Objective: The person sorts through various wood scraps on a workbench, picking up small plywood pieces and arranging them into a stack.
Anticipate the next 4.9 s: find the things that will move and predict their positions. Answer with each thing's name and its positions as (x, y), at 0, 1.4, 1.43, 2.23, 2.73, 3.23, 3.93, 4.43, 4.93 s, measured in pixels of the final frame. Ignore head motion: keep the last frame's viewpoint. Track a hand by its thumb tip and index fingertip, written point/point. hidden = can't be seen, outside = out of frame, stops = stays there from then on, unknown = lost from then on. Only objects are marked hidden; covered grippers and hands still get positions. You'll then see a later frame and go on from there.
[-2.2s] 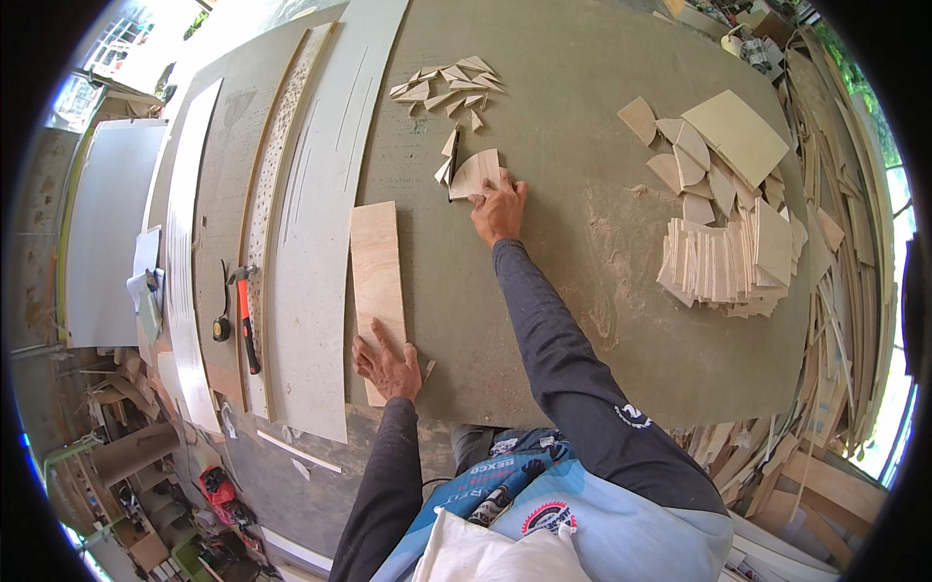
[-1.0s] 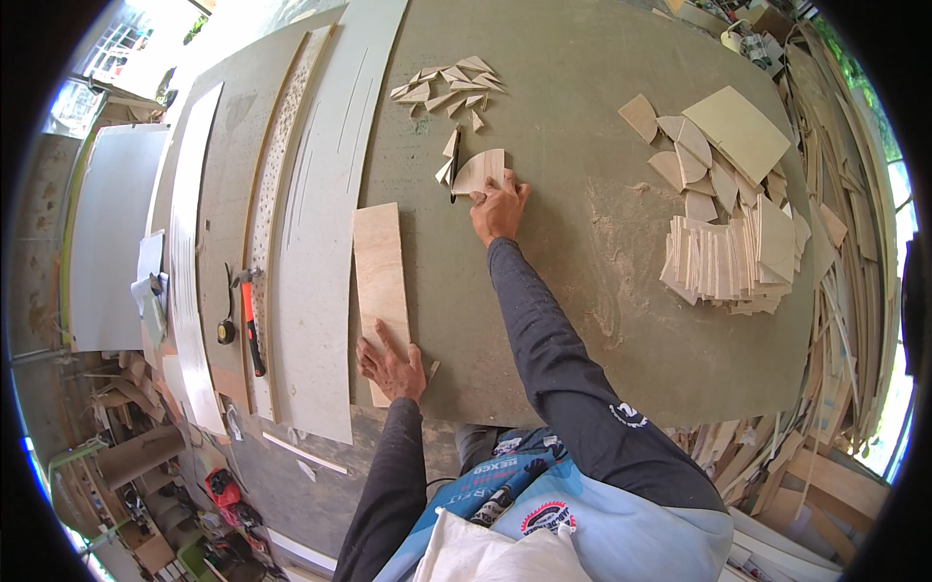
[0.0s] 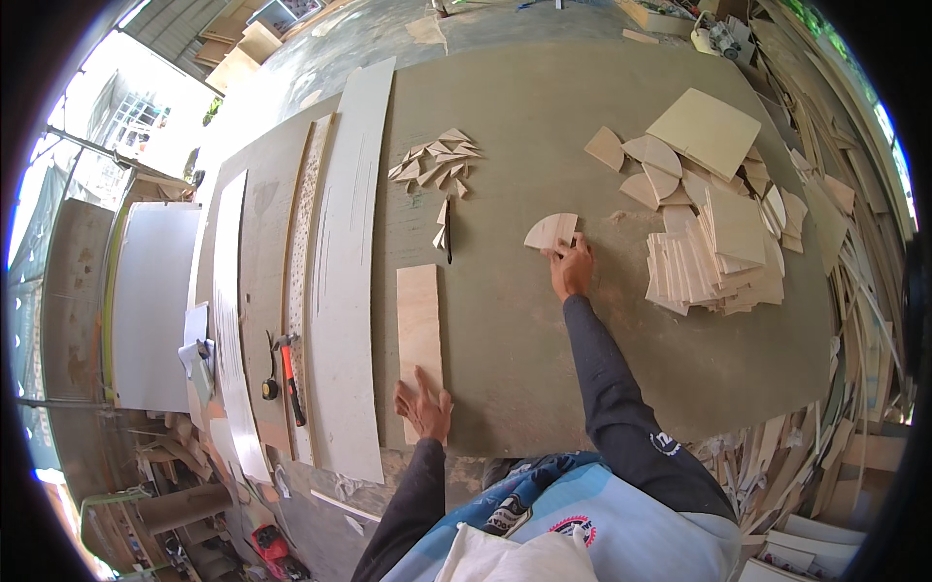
quarter-circle plywood piece: (553, 233) (561, 246) (560, 246) (556, 246) (612, 233) hidden hidden hidden hidden
long rectangular plywood strip: (419, 349) (376, 214) (372, 220) (343, 296) (361, 371) (358, 379) (361, 384) (371, 351) (371, 351)
small square plywood piece: hidden hidden hidden hidden hidden hidden (756, 248) (797, 252) (566, 364)
left hand: (444, 395)/(416, 369) (386, 250)/(367, 227) (383, 255)/(363, 232) (360, 336)/(335, 314) (396, 412)/(365, 401) (394, 407)/(362, 401) (399, 403)/(364, 397) (403, 375)/(368, 366) (402, 369)/(360, 372)
right hand: (544, 252)/(558, 241) (553, 267)/(564, 255) (553, 267)/(564, 255) (558, 268)/(571, 224) (590, 235)/(620, 208) (718, 319)/(716, 327) (751, 283)/(755, 215) (773, 286)/(794, 255) (555, 392)/(581, 356)

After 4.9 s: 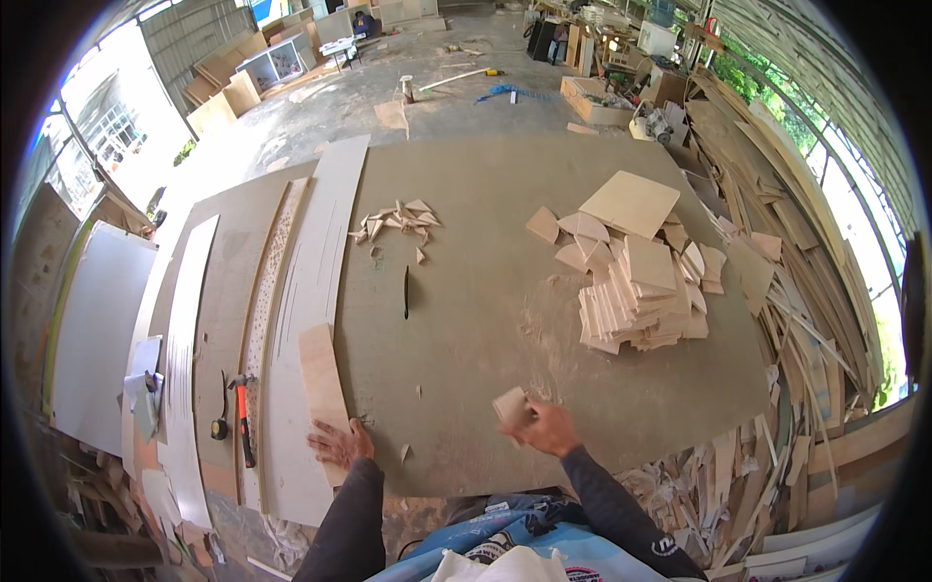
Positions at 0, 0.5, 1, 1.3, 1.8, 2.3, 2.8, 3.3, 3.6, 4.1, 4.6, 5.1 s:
small square plywood piece: (511, 407) (440, 372) (441, 359) (434, 498) (433, 349) (429, 332) stops
right hand: (504, 428)/(524, 400) (458, 396)/(474, 385) (450, 388)/(457, 357) (458, 494)/(443, 469) (447, 374)/(448, 341) (447, 352)/(440, 321) stops

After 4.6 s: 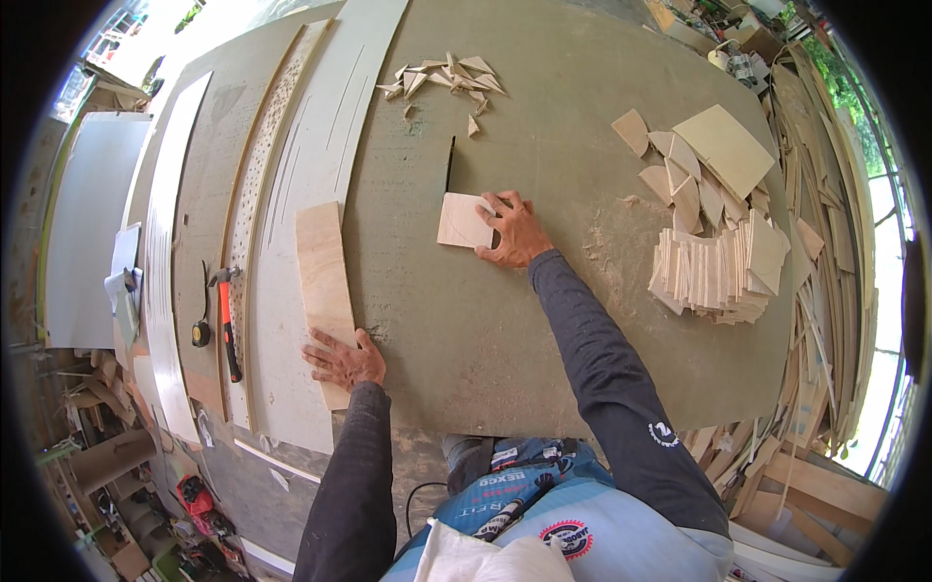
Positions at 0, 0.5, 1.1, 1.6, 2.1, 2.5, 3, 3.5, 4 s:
small square plywood piece: (466, 220) (466, 218) (465, 217) (464, 215) (462, 212) (462, 211) (461, 208) (462, 198) (462, 185)
right hand: (481, 252)/(482, 209) (481, 249)/(482, 207) (479, 247)/(481, 205) (476, 246)/(480, 204) (473, 244)/(480, 204) (471, 244)/(478, 205) (470, 240)/(478, 202) (471, 229)/(480, 193) (471, 213)/(479, 179)

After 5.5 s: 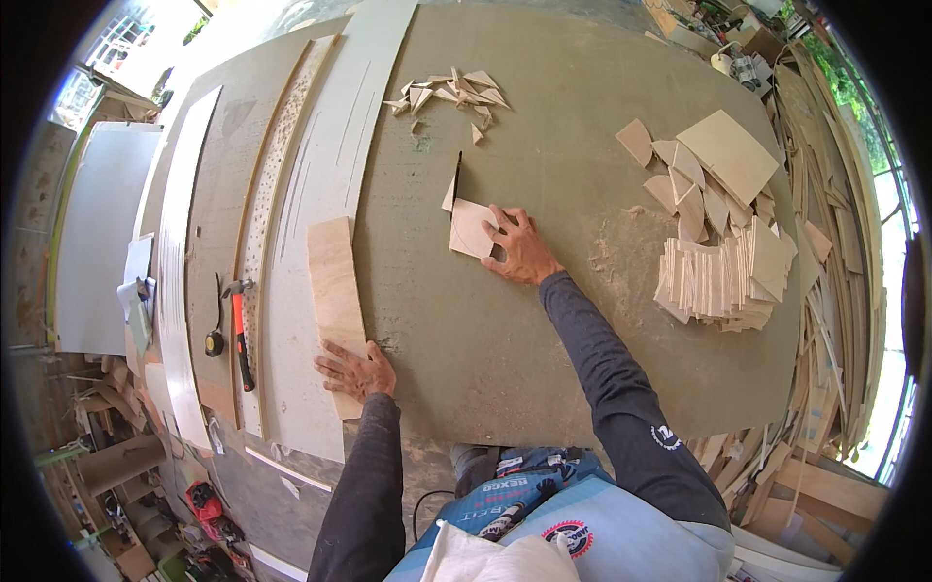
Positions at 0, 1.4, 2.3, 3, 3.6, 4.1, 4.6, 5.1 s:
right hand: (487, 261)/(487, 223) (477, 255)/(484, 219) (479, 256)/(485, 221) (482, 259)/(484, 222) (477, 257)/(483, 222) (472, 255)/(481, 221) (470, 251)/(482, 220) (466, 249)/(480, 219)

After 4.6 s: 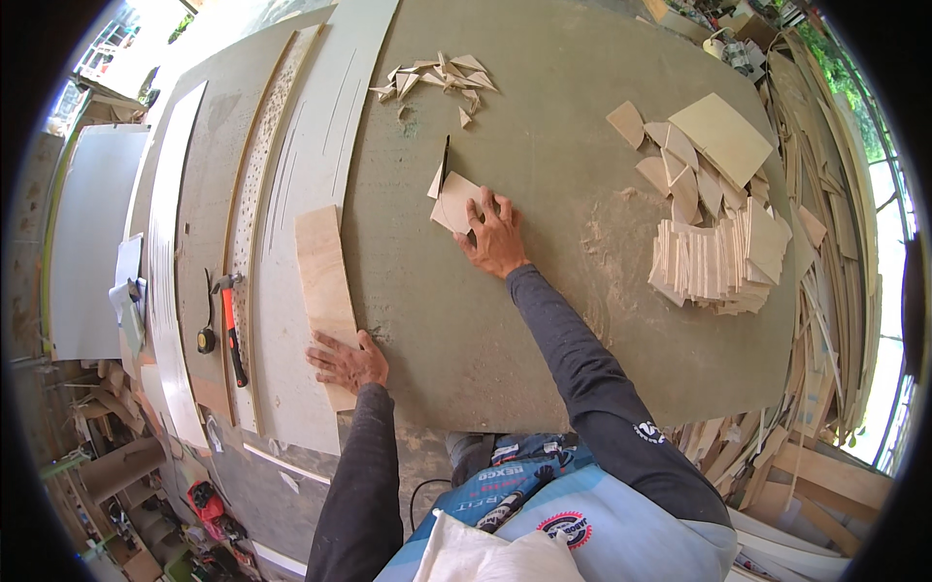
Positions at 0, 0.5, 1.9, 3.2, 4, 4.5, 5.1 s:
small square plywood piece: (457, 204) (455, 202) (457, 195) (457, 196) (456, 190) (457, 185) (467, 186)
right hand: (460, 236)/(471, 204) (456, 234)/(469, 204) (451, 227)/(469, 197) (464, 220)/(467, 196) (465, 213)/(469, 189) (466, 206)/(470, 185) (478, 208)/(474, 188)

